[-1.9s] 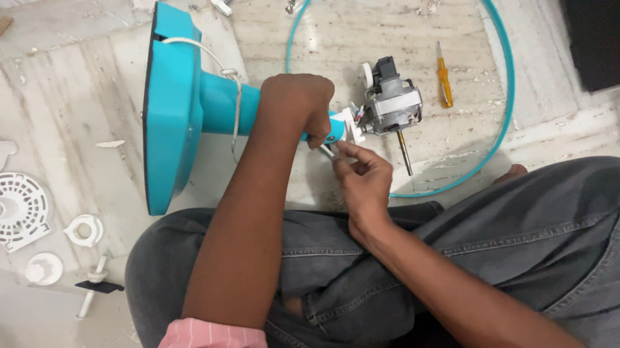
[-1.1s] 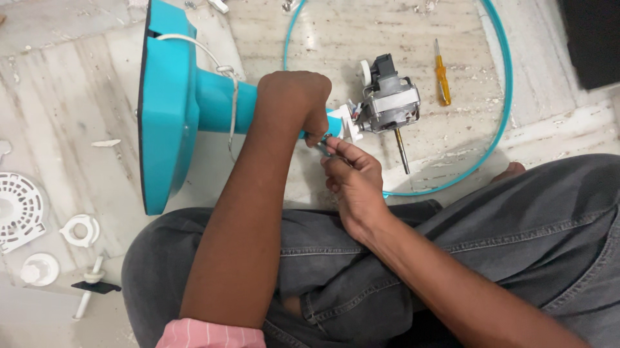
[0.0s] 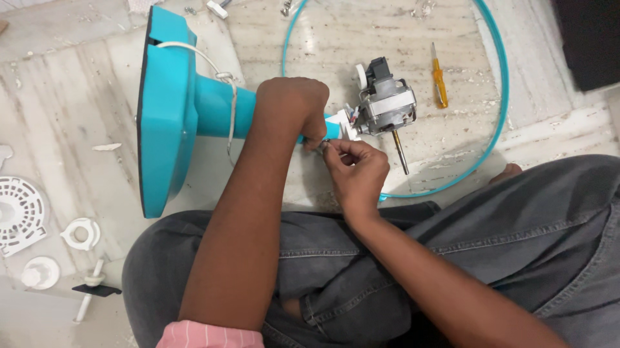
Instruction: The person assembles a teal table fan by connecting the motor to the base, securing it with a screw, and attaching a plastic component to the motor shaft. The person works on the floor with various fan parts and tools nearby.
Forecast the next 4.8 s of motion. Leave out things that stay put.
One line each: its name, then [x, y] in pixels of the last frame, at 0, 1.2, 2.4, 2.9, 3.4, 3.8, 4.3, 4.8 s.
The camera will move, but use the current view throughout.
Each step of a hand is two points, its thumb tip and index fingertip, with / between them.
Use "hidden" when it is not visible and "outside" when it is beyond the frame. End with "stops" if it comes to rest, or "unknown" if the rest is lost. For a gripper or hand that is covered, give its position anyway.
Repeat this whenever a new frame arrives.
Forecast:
teal fan base with neck: [195, 109] [196, 109] [198, 111] [200, 113] [195, 111] [183, 112] [181, 132] [189, 147]
metal fan motor: [387, 103] [387, 103] [387, 103] [387, 103] [387, 103] [401, 102] [452, 50] [444, 79]
left hand: [301, 146]/[305, 123] [303, 145]/[306, 121] [303, 146]/[307, 120] [309, 147]/[307, 119] [308, 145]/[307, 121] [322, 133]/[333, 108] [332, 111]/[353, 80] [331, 149]/[334, 87]
right hand: [326, 146]/[331, 144] [328, 143]/[332, 143] [330, 140]/[326, 147] [370, 107]/[367, 112] [385, 73]/[422, 55] [379, 92]/[380, 85] [405, 77]/[444, 5] [391, 105]/[433, 47]

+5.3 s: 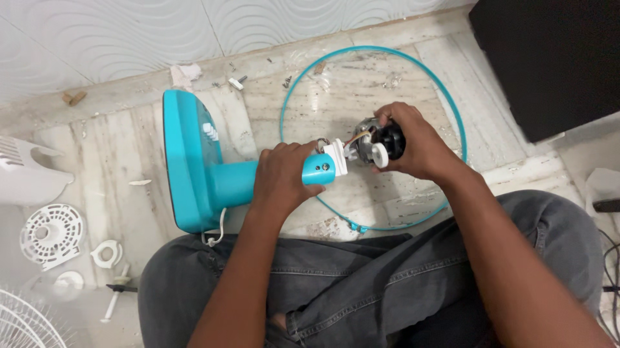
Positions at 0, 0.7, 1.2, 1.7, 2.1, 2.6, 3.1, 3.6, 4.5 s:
teal fan base with neck: [213, 176] [212, 176] [213, 174] [211, 175] [208, 170] [217, 161] stops
metal fan motor: [378, 143] [369, 158] [363, 157] [360, 151] [358, 147] [379, 140] [380, 142] [380, 146] [370, 147]
bolt with white wing knob: [237, 83] [237, 83] [237, 83] [237, 83] [237, 83] [237, 83] [237, 83] [268, 101] [338, 144]
left hand: [321, 190]/[316, 144] [314, 191]/[318, 162] [318, 187]/[314, 152] [313, 196]/[310, 155] [309, 191]/[313, 154] [322, 167]/[312, 147] [261, 103]/[263, 85] [248, 101]/[248, 90] [328, 162]/[323, 144]
right hand: [374, 171]/[382, 121] [378, 189]/[366, 134] [372, 192]/[365, 132] [349, 154]/[349, 128] [339, 151]/[339, 131] [329, 153]/[326, 139] [330, 149]/[323, 142] [328, 150]/[323, 141] [345, 154]/[337, 136]

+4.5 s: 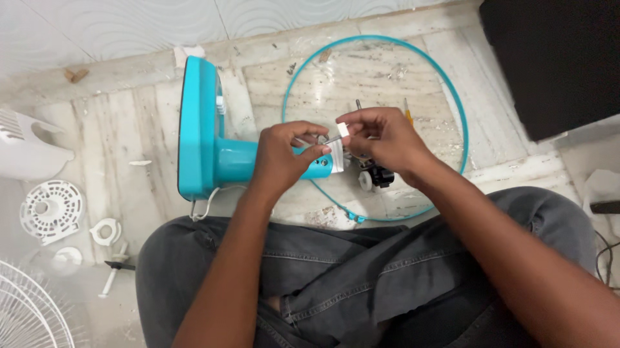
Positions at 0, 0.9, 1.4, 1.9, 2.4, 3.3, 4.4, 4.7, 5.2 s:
teal fan base with neck: [219, 153] [210, 152] [208, 154] stops
bolt with white wing knob: [340, 132] [322, 152] [317, 155] [309, 156] [314, 156] [314, 160] [315, 158] [317, 158] [315, 153]
left hand: [329, 150]/[325, 132] [297, 179]/[306, 141] stops
right hand: [346, 143]/[339, 125] [329, 156]/[322, 143] [323, 162]/[316, 148] [318, 161]/[314, 158] [322, 158]/[317, 148] [307, 155]/[312, 145] [330, 162]/[318, 152] [331, 170]/[336, 172] [311, 156]/[309, 140]

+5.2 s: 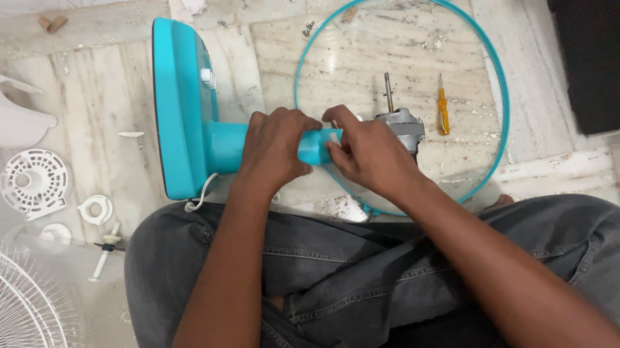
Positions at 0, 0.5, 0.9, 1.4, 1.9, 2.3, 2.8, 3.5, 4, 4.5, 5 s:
right hand: [329, 147]/[328, 126] [321, 159]/[339, 142] [328, 170]/[323, 138] [332, 159]/[340, 135] [346, 151]/[329, 126] [343, 154]/[331, 140] [361, 156]/[346, 145] [359, 158]/[344, 139] [360, 159]/[342, 143] [356, 156]/[334, 134] [339, 154]/[329, 143]

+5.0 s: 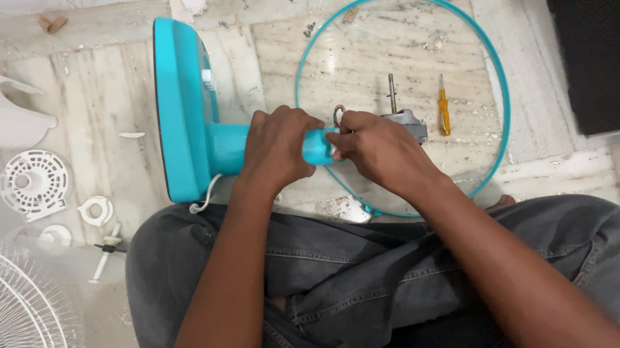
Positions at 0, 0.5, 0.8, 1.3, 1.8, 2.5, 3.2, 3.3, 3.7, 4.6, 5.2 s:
bolt with white wing knob: [333, 149] [329, 150] [328, 151] [328, 153] [321, 151] [325, 155] [326, 158] [325, 156] [320, 156] [329, 143] [332, 140]
right hand: [339, 152]/[328, 141] [337, 159]/[327, 132] [326, 150]/[349, 151] [336, 160]/[341, 144] [340, 157]/[327, 133] [340, 151]/[327, 133] [347, 161]/[324, 136] [337, 161]/[338, 143] [340, 160]/[330, 141] [327, 142]/[328, 129] [330, 162]/[338, 143]

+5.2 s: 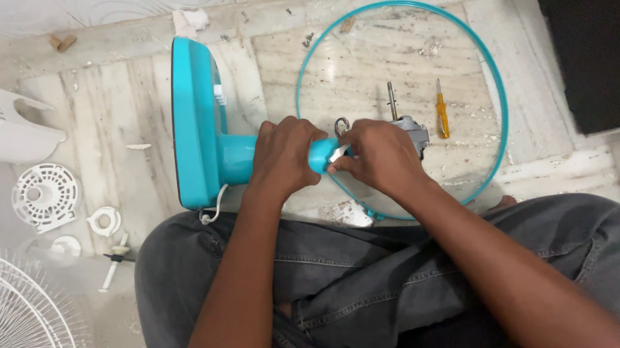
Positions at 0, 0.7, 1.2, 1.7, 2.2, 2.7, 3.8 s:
teal fan base with neck: [219, 150] [221, 146] [222, 148] [233, 143] [208, 126] [257, 153] [312, 139]
metal fan motor: [410, 135] [410, 135] [410, 135] [414, 145] [468, 87] hidden hidden
bolt with white wing knob: [338, 154] [342, 160] [384, 140] stops
left hand: [316, 172]/[323, 142] [319, 166]/[327, 137] [316, 175]/[327, 140] [325, 158]/[343, 126] [336, 120]/[355, 86] [371, 72]/[314, 65] [322, 119]/[304, 70]
right hand: [333, 170]/[340, 151] [326, 158]/[344, 153] [352, 123]/[369, 113] [395, 104]/[433, 94] [431, 83]/[454, 63] [384, 35]/outside [321, 62]/outside

